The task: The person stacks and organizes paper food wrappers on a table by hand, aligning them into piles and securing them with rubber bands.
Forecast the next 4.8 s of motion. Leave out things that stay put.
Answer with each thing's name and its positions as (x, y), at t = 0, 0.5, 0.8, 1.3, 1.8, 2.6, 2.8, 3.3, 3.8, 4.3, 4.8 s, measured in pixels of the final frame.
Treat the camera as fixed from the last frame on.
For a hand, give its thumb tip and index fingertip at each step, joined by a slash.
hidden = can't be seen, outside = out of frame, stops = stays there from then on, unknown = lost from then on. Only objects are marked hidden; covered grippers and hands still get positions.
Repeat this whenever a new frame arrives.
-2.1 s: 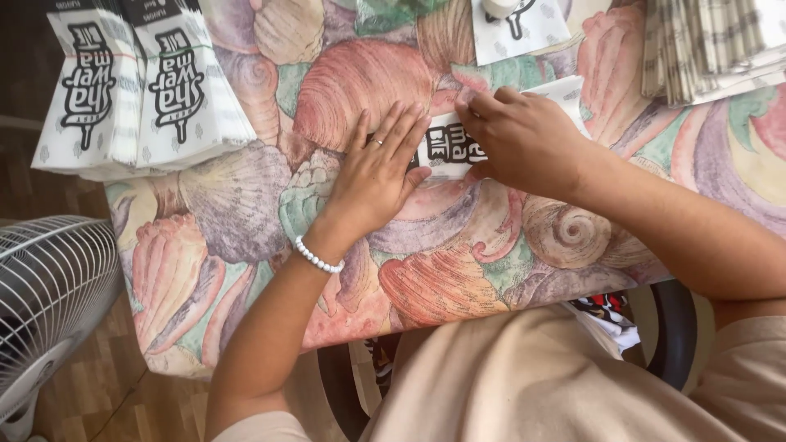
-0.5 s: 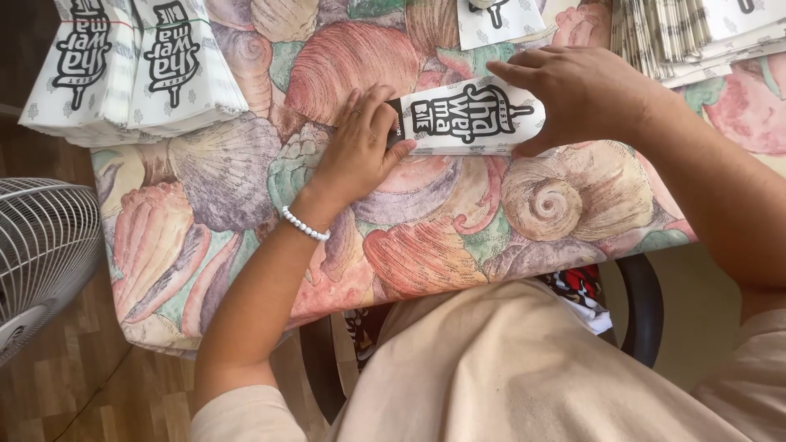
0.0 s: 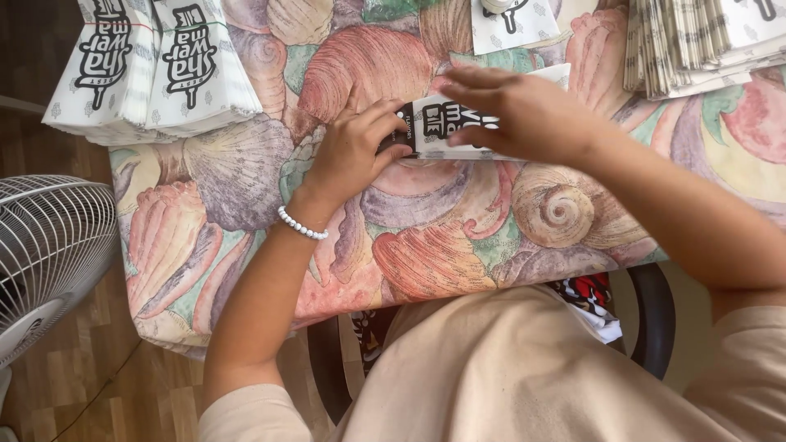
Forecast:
stack of printed paper wrappers: (467, 123) (483, 114) (486, 116) (479, 126) stops
left hand: (410, 154)/(406, 129) (408, 148)/(402, 98) (409, 166)/(415, 85) (393, 166)/(399, 115) (390, 166)/(395, 112) (378, 164)/(405, 96) (375, 151)/(403, 92) (389, 161)/(406, 101) (389, 155)/(389, 116) (388, 155)/(385, 121) (447, 165)/(429, 75)
right hand: (450, 146)/(434, 89) (428, 156)/(437, 112) (428, 155)/(426, 111) (530, 179)/(490, 71) (541, 174)/(508, 59) (550, 171)/(508, 61) (545, 173)/(501, 68) (541, 175)/(501, 65) (543, 172)/(508, 67) (481, 151)/(471, 97) (479, 164)/(471, 92)

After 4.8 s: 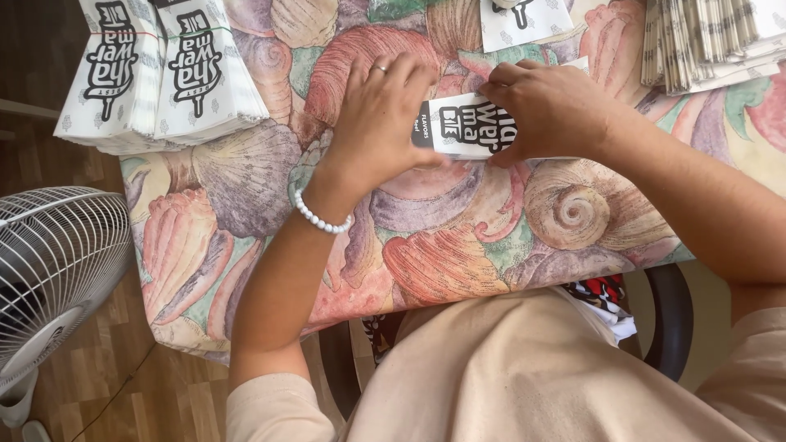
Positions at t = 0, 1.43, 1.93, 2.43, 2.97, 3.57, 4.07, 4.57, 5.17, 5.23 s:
stack of printed paper wrappers: (485, 124) (487, 123) (481, 125) (475, 120) (477, 121) (486, 122) (488, 127) (435, 89) (427, 57) (448, 87)
left hand: (455, 166)/(435, 75) (455, 154)/(449, 95) (453, 156)/(444, 94) (452, 159)/(434, 91) (449, 166)/(442, 86) (453, 174)/(440, 103) (447, 173)/(446, 101) (407, 64)/(427, 53) (447, 79)/(510, 5) (478, 91)/outside
right hand: (488, 164)/(479, 89) (496, 148)/(482, 87) (517, 6)/outside outside outside outside outside outside (474, 60)/(495, 73) (478, 51)/(485, 64)

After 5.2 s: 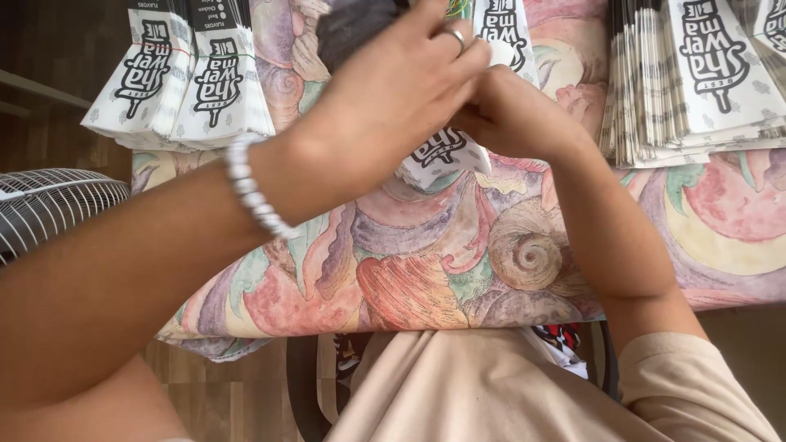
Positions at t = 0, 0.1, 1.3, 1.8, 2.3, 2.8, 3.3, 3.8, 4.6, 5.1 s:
stack of printed paper wrappers: (411, 104) (429, 130) (427, 117) (443, 116) (402, 129) (400, 139) (418, 133) (420, 113) (422, 101) (430, 97)
orange rubber band: hidden hidden (553, 63) (461, 109) (413, 97) (420, 116) (408, 115) (398, 114) (418, 110) (429, 107)
left hand: (422, 125)/(477, 75) (444, 137)/(507, 53) (444, 121)/(427, 102) (457, 130)/(436, 133) (371, 132)/(348, 91) (394, 89)/(392, 76) (390, 133)/(393, 136) (406, 109)/(378, 135) (422, 144)/(373, 106) (426, 136)/(401, 93)
right hand: (452, 111)/(469, 124) (457, 105)/(461, 116) (541, 94)/(557, 22) (427, 165)/outside (420, 96)/(291, 24) (414, 87)/(344, 24) (406, 126)/(323, 3) (451, 92)/outside (441, 89)/(427, 84) (444, 113)/(439, 100)

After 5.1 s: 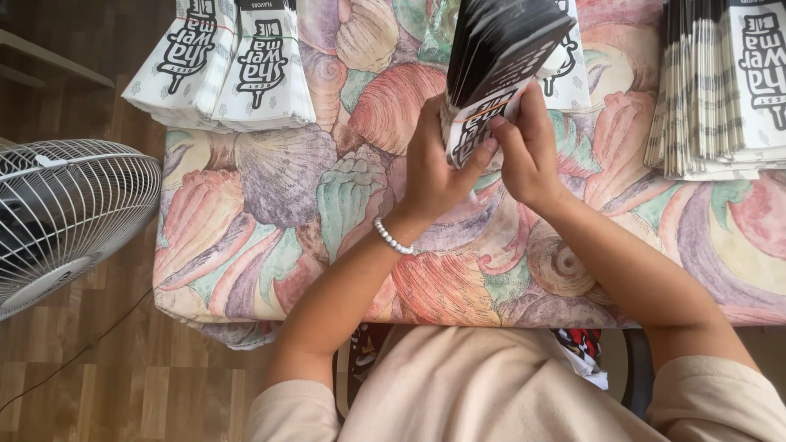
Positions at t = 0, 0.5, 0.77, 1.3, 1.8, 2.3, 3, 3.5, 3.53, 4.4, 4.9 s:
stack of printed paper wrappers: (491, 101) (497, 98) (494, 102) (493, 98) (493, 99) (396, 39) (327, 17) (332, 29) (332, 28) (331, 27) (339, 37)
orange rubber band: (489, 110) (494, 104) (493, 105) (491, 108) (488, 113) (389, 34) (345, 27) (325, 24) (325, 23) (331, 20) (335, 18)
left hand: (489, 139)/(464, 94) (478, 132)/(465, 122) (479, 130)/(462, 125) (447, 116)/(446, 94) (463, 121)/(458, 97) (335, 49)/(331, 26) (205, 100)/(209, 99) (240, 102)/(235, 98) (240, 102)/(236, 98) (318, 25)/outside (480, 43)/(496, 36)
right hand: (500, 117)/(497, 103) (507, 127)/(515, 55) (516, 103)/(499, 105) (522, 94)/(501, 81) (540, 92)/(509, 115) (414, 15)/(409, 24) outside (351, 1)/(371, 11) (348, 0)/(372, 11) (370, 57)/(371, 53) (564, 19)/(577, 12)

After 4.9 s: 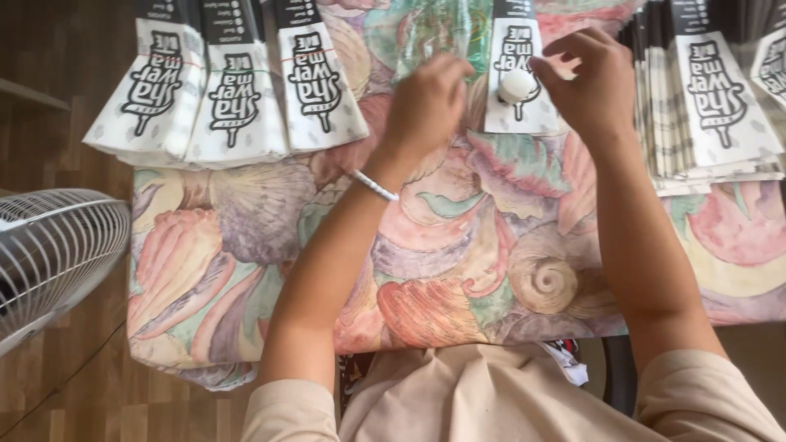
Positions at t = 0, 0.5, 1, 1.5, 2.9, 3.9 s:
printed paper wrapper: hidden hidden (720, 88) (471, 199) (454, 188) (454, 188)
printed paper wrapper: hidden hidden hidden hidden (518, 197) (480, 182)
left hand: (455, 82)/(470, 76) (510, 145)/(518, 122) (516, 153)/(519, 118) (428, 192)/(430, 168) (424, 249)/(421, 166) (429, 235)/(401, 153)
right hand: (532, 58)/(544, 51) (718, 123)/(758, 98) (731, 119)/(699, 126) (523, 194)/(537, 178) (587, 155)/(600, 143) (569, 193)/(539, 194)

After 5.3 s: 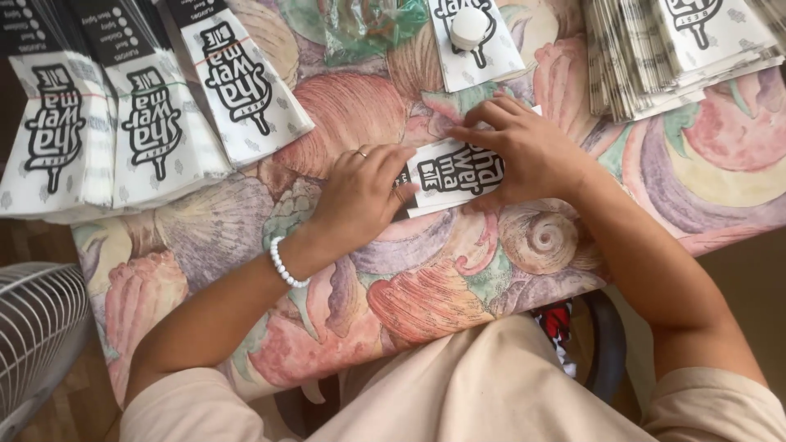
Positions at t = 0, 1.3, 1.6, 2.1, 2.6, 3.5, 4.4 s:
printed paper wrapper: (461, 169) (463, 164) (464, 163) (468, 168) (469, 179) (468, 199) (468, 199)
printed paper wrapper: hidden (693, 9) (690, 11) (728, 15) outside (496, 161) (545, 163)
left hand: (421, 189)/(413, 150) (386, 197)/(382, 160) (388, 196)/(396, 139) (389, 192)/(406, 144) (402, 203)/(408, 144) (419, 154)/(403, 138) (387, 187)/(369, 158)
right hand: (468, 211)/(447, 134) (652, 56)/(685, 71) (695, 56)/(687, 52) (725, 33)/(729, 47) outside (554, 140)/(579, 119) (637, 155)/(637, 127)

